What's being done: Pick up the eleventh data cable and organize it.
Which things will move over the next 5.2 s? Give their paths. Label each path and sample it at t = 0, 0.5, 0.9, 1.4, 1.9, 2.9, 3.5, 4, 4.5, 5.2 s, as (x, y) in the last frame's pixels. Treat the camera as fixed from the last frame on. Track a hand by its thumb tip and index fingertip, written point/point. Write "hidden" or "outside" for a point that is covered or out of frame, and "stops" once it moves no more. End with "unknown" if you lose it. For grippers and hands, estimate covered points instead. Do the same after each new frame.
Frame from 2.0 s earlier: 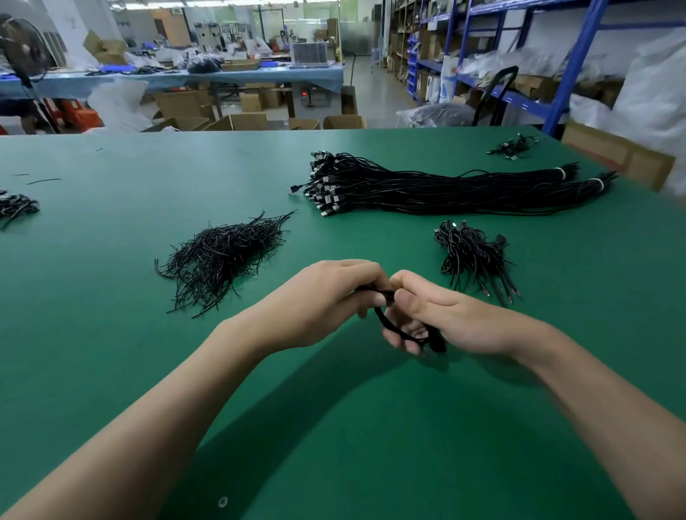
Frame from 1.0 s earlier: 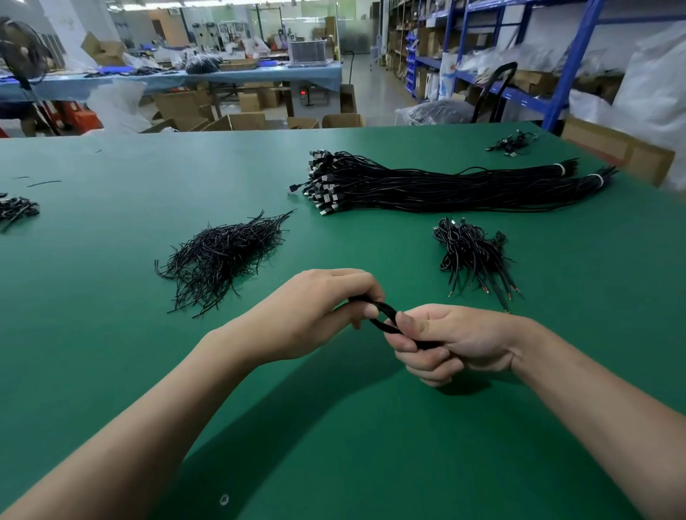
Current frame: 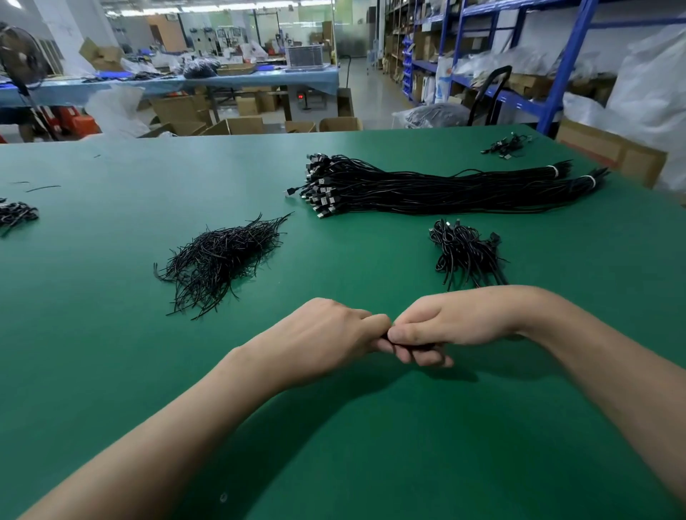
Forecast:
black USB data cable: (388, 340) (371, 270) (378, 283) (375, 295) (370, 301) (382, 294) (374, 296) (366, 297) (363, 296) (361, 287)
left hand: (393, 342)/(368, 336) (367, 274)/(354, 307) (377, 285)/(393, 312) (242, 353)/(237, 352) (204, 421)/(184, 425) (360, 285)/(359, 277) (367, 284)/(372, 302) (362, 281)/(362, 300) (360, 278)/(359, 295) (350, 278)/(352, 287)
right hand: (383, 333)/(405, 360) (379, 270)/(353, 276) (374, 261)/(359, 286) (368, 274)/(358, 295) (362, 282)/(354, 303) (371, 281)/(369, 305) (364, 301)/(370, 325) (366, 304)/(363, 325) (365, 296)/(371, 322) (366, 290)/(371, 315)

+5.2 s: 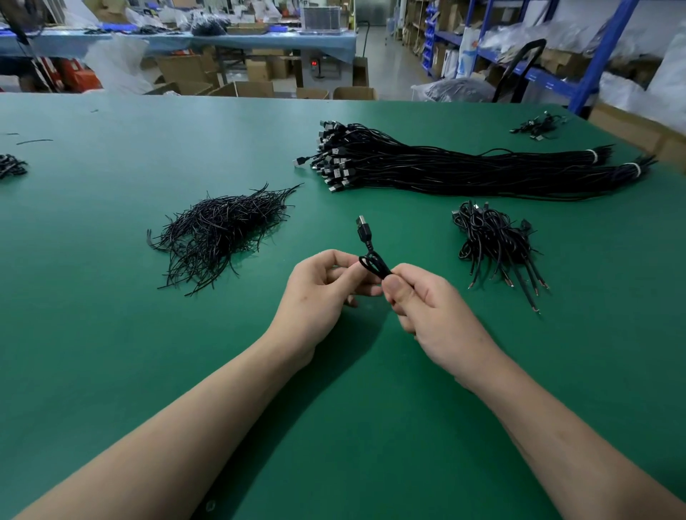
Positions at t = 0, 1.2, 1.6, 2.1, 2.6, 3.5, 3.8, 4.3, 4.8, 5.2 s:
black USB data cable: (379, 271) (386, 268) (397, 262) (388, 264) (386, 269) (383, 263) (379, 273) (383, 279) (380, 278) (381, 286)
thin black twist tie: hidden (401, 267) (405, 262) (404, 262) (401, 277) (404, 274) (396, 272) (395, 275) (394, 273) (394, 283)
left hand: (367, 260)/(369, 270) (378, 280)/(384, 284) (379, 278)/(397, 264) (387, 284)/(386, 279) (390, 282)/(393, 277) (389, 267)/(396, 279) (382, 260)/(385, 279) (387, 265)/(404, 273) (383, 264)/(394, 276) (388, 275)/(399, 285)
right hand: (386, 276)/(389, 304) (392, 269)/(389, 299) (403, 263)/(392, 295) (395, 267)/(392, 303) (386, 289)/(377, 309) (386, 284)/(379, 296) (384, 289)/(362, 298) (399, 272)/(400, 276) (400, 273)/(398, 271) (389, 291)/(394, 281)

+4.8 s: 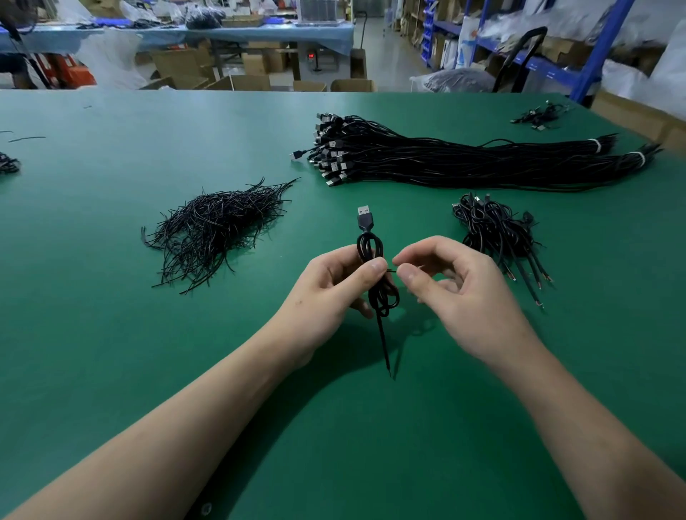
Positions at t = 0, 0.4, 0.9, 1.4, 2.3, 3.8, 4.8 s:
black USB data cable: (378, 274) (380, 283) (380, 285) (390, 295) (384, 283) (398, 285) (378, 268)
thin black twist tie: (392, 270) (393, 279) (394, 281) (399, 285) (394, 275) hidden hidden
left hand: (382, 261)/(393, 273) (386, 272)/(398, 282) (386, 274)/(394, 285) (394, 288)/(404, 295) (394, 278)/(387, 291) (394, 277)/(394, 260) (391, 281)/(394, 270)
right hand: (400, 270)/(397, 267) (388, 288)/(393, 278) (384, 291)/(392, 282) (399, 299)/(396, 284) (394, 279)/(394, 280) (400, 272)/(397, 276) (396, 269)/(401, 270)

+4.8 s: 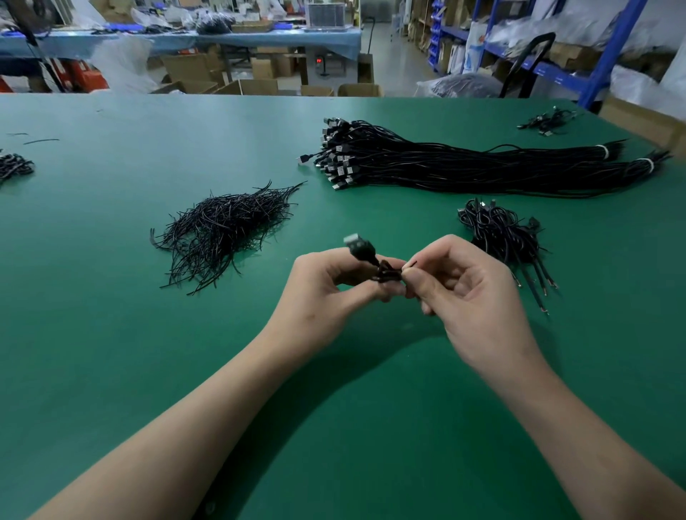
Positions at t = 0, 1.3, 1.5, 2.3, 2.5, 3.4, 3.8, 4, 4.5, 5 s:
black USB data cable: (384, 271) (390, 278) (391, 280) (395, 270) (391, 276) (395, 287) (394, 284) (390, 293) (386, 303) (450, 239)
left hand: (397, 284)/(400, 273) (399, 284)/(401, 270) (392, 270)/(389, 290) (391, 277)/(396, 275) (392, 264)/(388, 288) (383, 291)/(405, 271) (392, 281)/(391, 295) (395, 287)/(392, 302) (396, 292)/(399, 290) (336, 232)/(384, 260)
right hand: (401, 272)/(407, 274) (406, 279)/(410, 284) (396, 287)/(409, 287) (411, 273)/(412, 280) (401, 279)/(410, 282) (405, 281)/(421, 269) (397, 293)/(417, 276) (399, 300)/(406, 288) (400, 271)/(414, 258) (467, 241)/(468, 271)

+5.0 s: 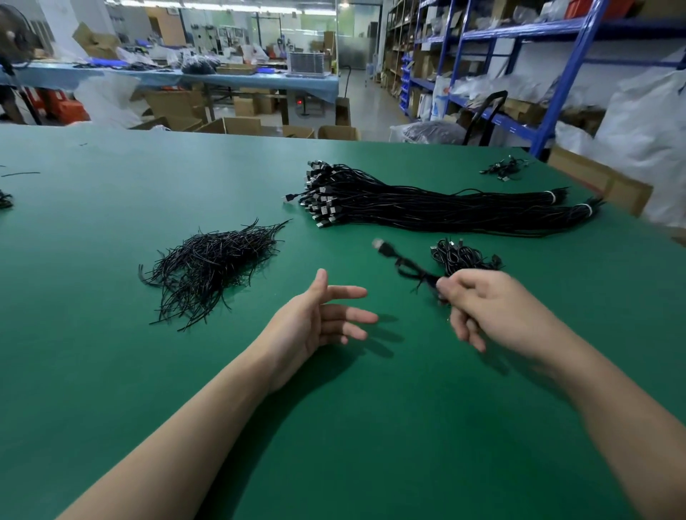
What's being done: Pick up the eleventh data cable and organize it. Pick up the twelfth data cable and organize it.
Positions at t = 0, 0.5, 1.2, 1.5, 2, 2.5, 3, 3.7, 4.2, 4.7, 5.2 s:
black USB data cable: (423, 278) (485, 269) (505, 269) (505, 269) (505, 269) (505, 269) (505, 269) hidden hidden hidden hidden
black USB data cable: hidden hidden hidden hidden hidden (346, 187) (310, 157) (406, 261) (408, 272) (403, 280) (395, 284)
left hand: (324, 271)/(366, 296) (334, 275)/(370, 303) (347, 234)/(350, 234) (343, 218)/(333, 201) (338, 211)/(336, 218) (319, 183)/(321, 183) (250, 161)/(254, 158) (364, 296)/(359, 300) (399, 336)/(391, 343) (391, 349)/(376, 349) (393, 355)/(375, 346)
right hand: (438, 279)/(440, 305) (477, 253)/(482, 280) (368, 291)/(370, 292) (358, 309)/(365, 311) (355, 305)/(364, 310) (358, 304)/(364, 311) (357, 303)/(364, 309) (432, 257)/(389, 262) (401, 276)/(388, 270) (394, 269)/(377, 279) (382, 274)/(360, 290)

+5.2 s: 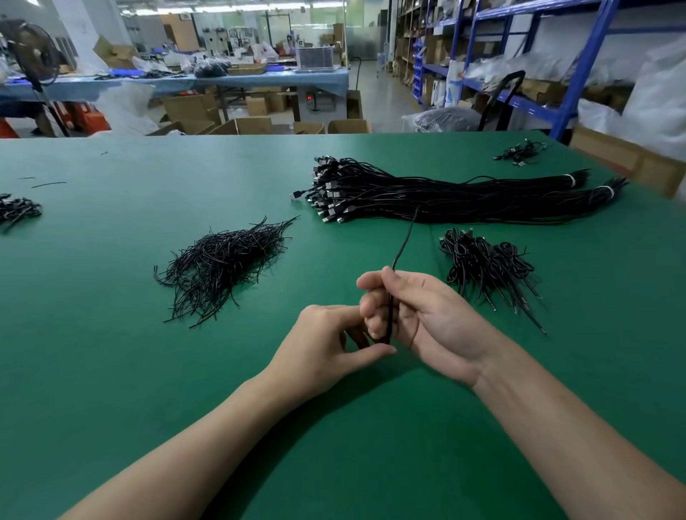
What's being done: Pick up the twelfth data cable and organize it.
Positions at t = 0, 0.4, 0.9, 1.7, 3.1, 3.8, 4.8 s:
black USB data cable: (392, 277) (397, 282) (429, 243) (388, 288) (410, 292) (399, 278) (446, 275)
left hand: (394, 349)/(374, 340) (360, 304)/(388, 254) (387, 266)/(392, 282) (368, 259)/(358, 261) (373, 241)/(384, 257) (388, 272)/(383, 277) (377, 338)/(364, 339)
right hand: (379, 268)/(355, 285) (381, 281)/(367, 308) (424, 185)/(384, 206) (370, 254)/(349, 303) (388, 254)/(379, 287) (384, 254)/(391, 295) (455, 237)/(445, 232)

